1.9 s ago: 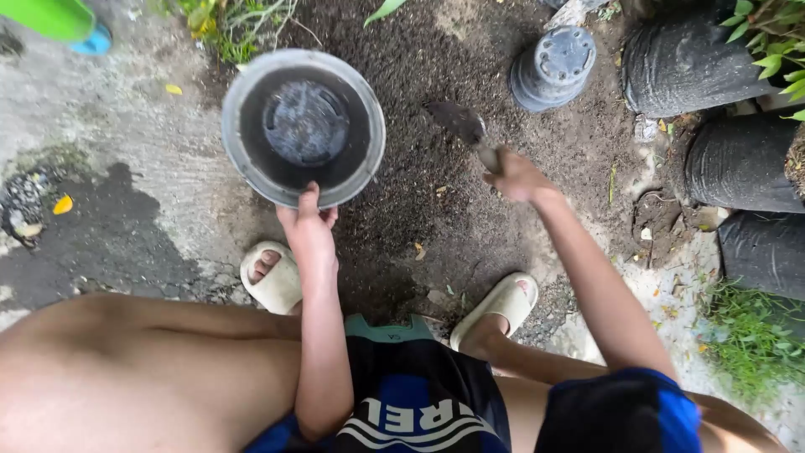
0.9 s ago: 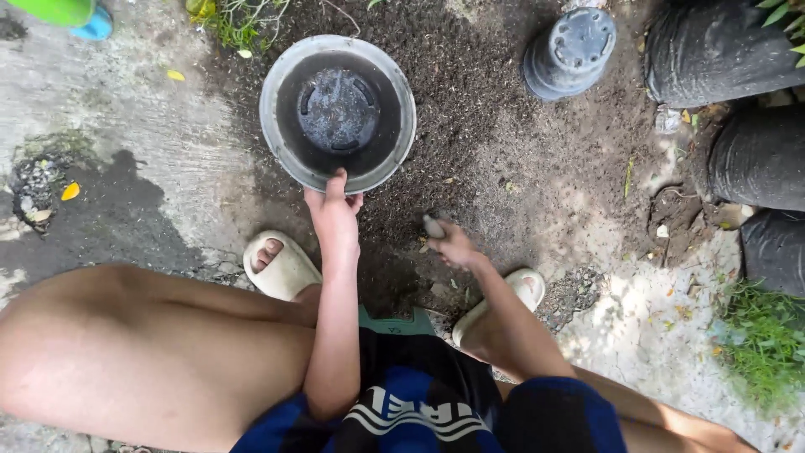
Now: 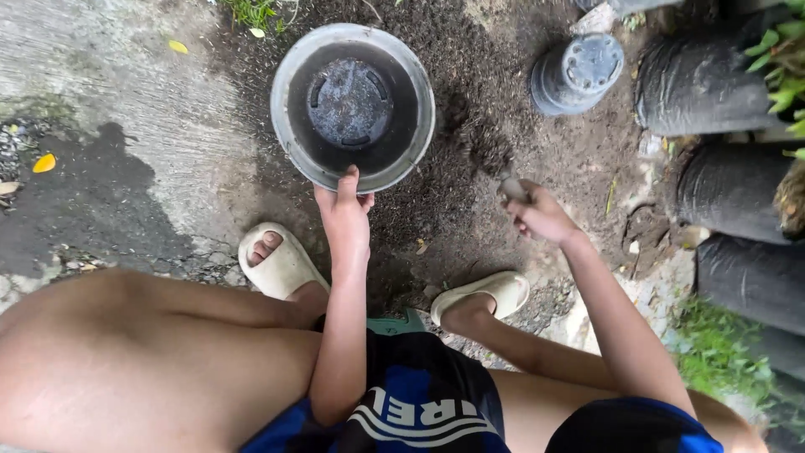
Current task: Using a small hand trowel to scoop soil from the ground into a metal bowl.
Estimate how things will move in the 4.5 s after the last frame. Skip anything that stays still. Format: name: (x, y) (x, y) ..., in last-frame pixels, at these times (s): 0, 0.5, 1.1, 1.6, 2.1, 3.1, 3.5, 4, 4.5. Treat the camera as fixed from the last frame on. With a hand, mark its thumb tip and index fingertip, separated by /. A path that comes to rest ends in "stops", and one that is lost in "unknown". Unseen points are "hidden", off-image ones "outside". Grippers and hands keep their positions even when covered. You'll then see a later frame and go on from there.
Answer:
round gray bowl-like pot: (352, 108) (334, 111) (297, 108) (283, 109) (293, 109) (290, 112) (319, 111) (289, 111) (305, 108)
small metal hand trowel: (502, 174) (494, 101) (439, 279) (405, 202) (453, 187) (508, 178) (423, 215) (417, 189) (420, 151)
left hand: (352, 172)/(340, 158) (334, 177)/(325, 163) (308, 171)/(295, 173) (296, 176)/(284, 183) (303, 170)/(290, 170) (302, 173)/(285, 174) (321, 173)/(312, 172) (300, 174)/(284, 177) (312, 172)/(296, 171)
right hand: (508, 205)/(507, 188) (503, 137)/(506, 123) (462, 311)/(455, 304) (406, 232)/(405, 224) (459, 217)/(453, 215) (518, 227)/(525, 213) (425, 242)/(427, 231) (416, 216)/(417, 210) (417, 179)/(418, 171)

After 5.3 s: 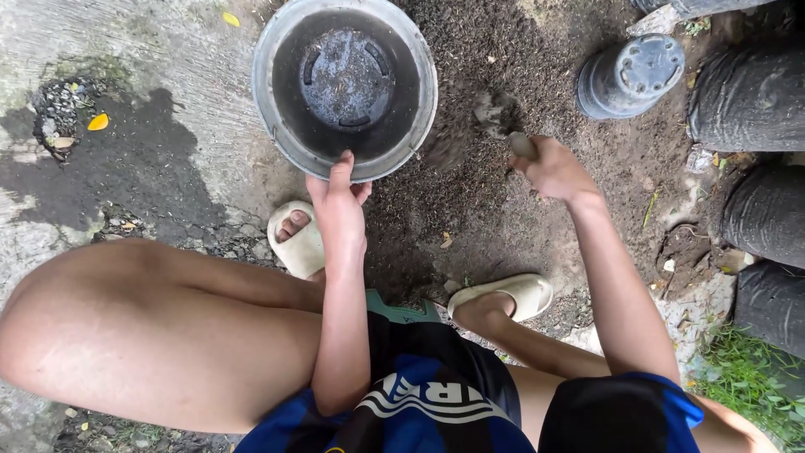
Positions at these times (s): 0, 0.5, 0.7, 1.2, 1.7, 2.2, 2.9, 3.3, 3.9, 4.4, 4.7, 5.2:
round gray bowl-like pot: (345, 87) (355, 88) (350, 87) (357, 88) (380, 96) (429, 104) (438, 109) (474, 126) (483, 130) (480, 130) stops
small metal hand trowel: (508, 128) (477, 159) (483, 153) (498, 121) (532, 165) (545, 211) (522, 209) (523, 203) (530, 203) (510, 206) (527, 201) (509, 202)
left hand: (347, 154)/(331, 150) (355, 159)/(340, 151) (351, 154)/(335, 150) (359, 154)/(338, 152) (377, 156)/(355, 154) (420, 159)/(393, 157) (427, 160)/(406, 156) (451, 174)/(439, 164) (462, 178)/(445, 166) stops
right hand: (513, 157)/(522, 146) (489, 207)/(484, 171) (495, 205)/(497, 174) (492, 159)/(502, 143) (531, 211)/(532, 195) (516, 243)/(538, 234) (496, 246)/(517, 228) (495, 242)/(518, 225) (501, 243)/(524, 227) (488, 245)/(507, 228) (497, 241)/(519, 223) (489, 240)/(506, 223)

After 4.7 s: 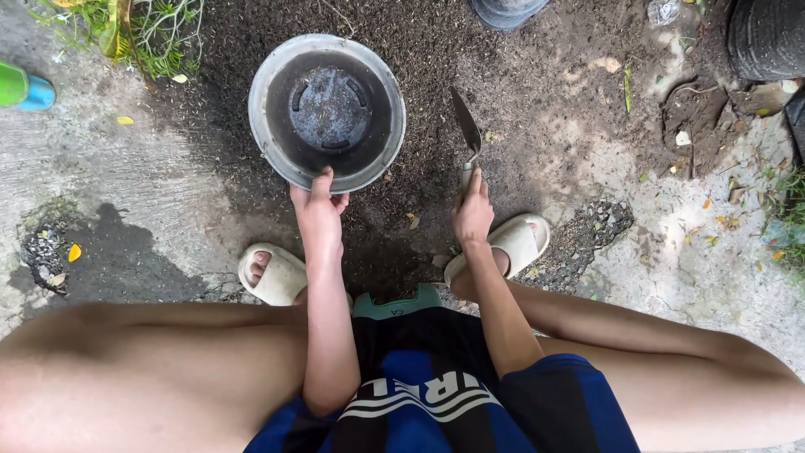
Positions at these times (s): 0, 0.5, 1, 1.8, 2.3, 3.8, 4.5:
small metal hand trowel: (473, 145) (459, 153) (467, 152) (478, 146) (464, 150) (470, 143) (473, 142)

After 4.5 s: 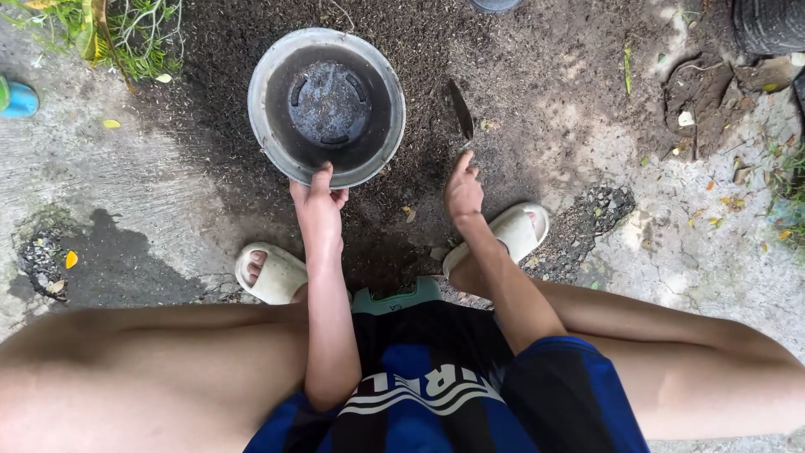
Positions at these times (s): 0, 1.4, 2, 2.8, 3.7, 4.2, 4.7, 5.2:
round gray bowl-like pot: (326, 108) (211, 122) (186, 133) (166, 141) (183, 129) (173, 140) (170, 135) (178, 135)
small metal hand trowel: (467, 131) (401, 81) (357, 183) (343, 150) (384, 75) (389, 43) (374, 145) (330, 126)
left hand: (325, 167)/(320, 158) (235, 187)/(224, 185) (212, 198)/(216, 194) (192, 206)/(197, 205) (215, 195)/(219, 191) (200, 200)/(208, 202) (201, 195)/(205, 193) (204, 193)/(211, 196)
right hand: (456, 186)/(469, 156) (411, 137)/(408, 97) (362, 220)/(366, 212) (344, 181)/(349, 171) (393, 117)/(400, 100) (408, 76)/(409, 55) (376, 185)/(392, 170) (326, 147)/(332, 150)

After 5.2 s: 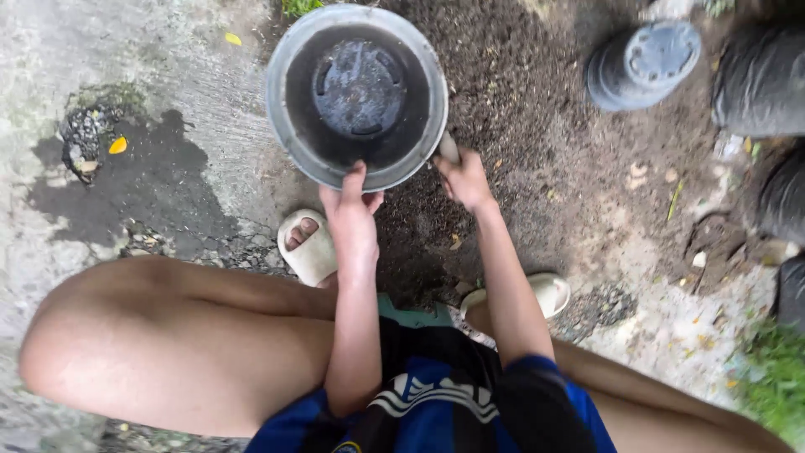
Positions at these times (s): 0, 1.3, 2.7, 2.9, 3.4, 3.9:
round gray bowl-like pot: (357, 97) (327, 97) (340, 95) (343, 97) (336, 98) (355, 104)
small metal hand trowel: (447, 142) (551, 90) (512, 117) (554, 89) (567, 75) (486, 181)
left hand: (359, 159)/(343, 160) (337, 161)/(323, 164) (342, 158)/(330, 153) (345, 159)/(330, 155) (342, 160)/(326, 164) (355, 165)/(341, 164)
right hand: (434, 158)/(436, 162) (550, 140)/(554, 128) (514, 151)/(517, 149) (541, 137)/(566, 118) (572, 124)/(586, 115) (479, 209)/(483, 204)

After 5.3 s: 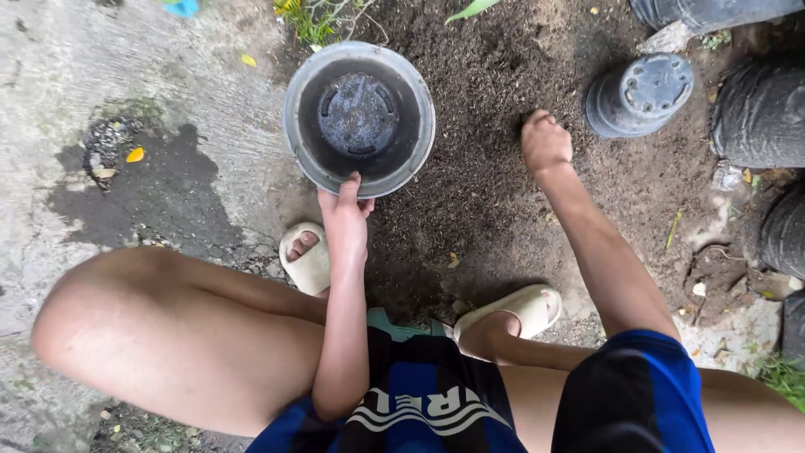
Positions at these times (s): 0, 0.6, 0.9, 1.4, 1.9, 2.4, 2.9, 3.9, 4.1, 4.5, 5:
round gray bowl-like pot: (358, 120) (394, 143) (400, 137) (467, 76) (461, 88) (492, 100) (510, 126) (507, 127) stops
small metal hand trowel: (530, 121) (554, 144) (531, 150) (503, 187) (553, 188) (549, 198) (562, 224) (523, 219) (531, 219) (522, 221) (518, 217)
left hand: (354, 178)/(348, 169) (381, 195)/(375, 186) (363, 183)/(352, 187) (421, 119)/(418, 123) (418, 135)/(418, 130) (448, 148)/(448, 142) (461, 165)/(462, 161) (458, 166)/(459, 153) (459, 168)/(460, 156) (462, 164)/(463, 152) (458, 168)/(461, 161)
right hand: (537, 143)/(547, 126) (541, 193)/(559, 172) (518, 198)/(523, 186) (487, 226)/(502, 217) (530, 217)/(546, 211) (531, 237)/(528, 231) (522, 251)/(548, 243) (494, 249)/(519, 239) (497, 248)/(524, 238) (491, 249)/(516, 239) (487, 248)/(512, 237)

